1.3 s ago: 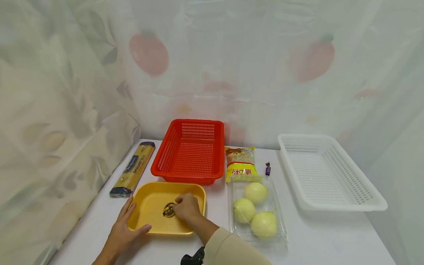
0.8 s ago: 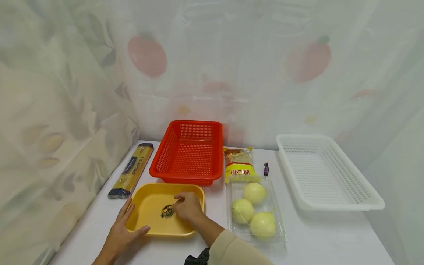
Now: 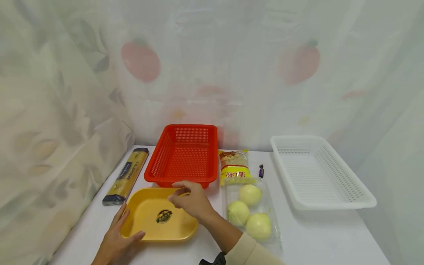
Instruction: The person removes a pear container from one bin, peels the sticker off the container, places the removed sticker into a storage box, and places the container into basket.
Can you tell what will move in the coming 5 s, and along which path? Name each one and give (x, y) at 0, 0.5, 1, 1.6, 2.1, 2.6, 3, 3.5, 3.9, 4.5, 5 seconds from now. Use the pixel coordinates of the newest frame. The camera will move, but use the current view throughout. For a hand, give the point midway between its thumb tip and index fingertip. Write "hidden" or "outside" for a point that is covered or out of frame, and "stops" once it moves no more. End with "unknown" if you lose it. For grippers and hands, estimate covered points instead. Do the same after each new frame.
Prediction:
right hand: (164, 194) (175, 189) (200, 182) (233, 184) (260, 185) (268, 193) (265, 199) (261, 201) (258, 203) stops

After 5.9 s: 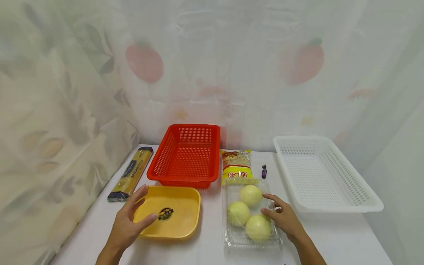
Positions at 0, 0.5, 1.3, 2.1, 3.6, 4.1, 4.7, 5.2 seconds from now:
clear plastic container of pears: (251, 213) (251, 213) (251, 213) (251, 213) (252, 213) (253, 210) (248, 202) (239, 189)
left hand: (147, 200) (164, 198) (209, 205) (225, 206) (234, 207) (235, 203) (229, 195) (218, 181)
right hand: (258, 203) (258, 204) (259, 203) (258, 203) (259, 204) (262, 201) (259, 193) (250, 180)

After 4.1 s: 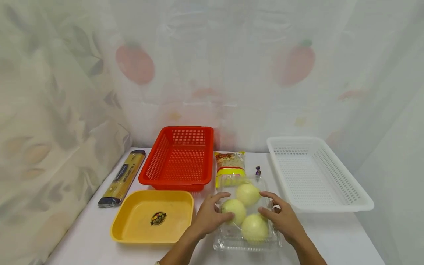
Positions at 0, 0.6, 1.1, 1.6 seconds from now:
clear plastic container of pears: (246, 212) (241, 205) (231, 192) (214, 173)
left hand: (229, 206) (222, 198) (210, 184) (196, 164)
right hand: (255, 203) (252, 196) (242, 182) (226, 164)

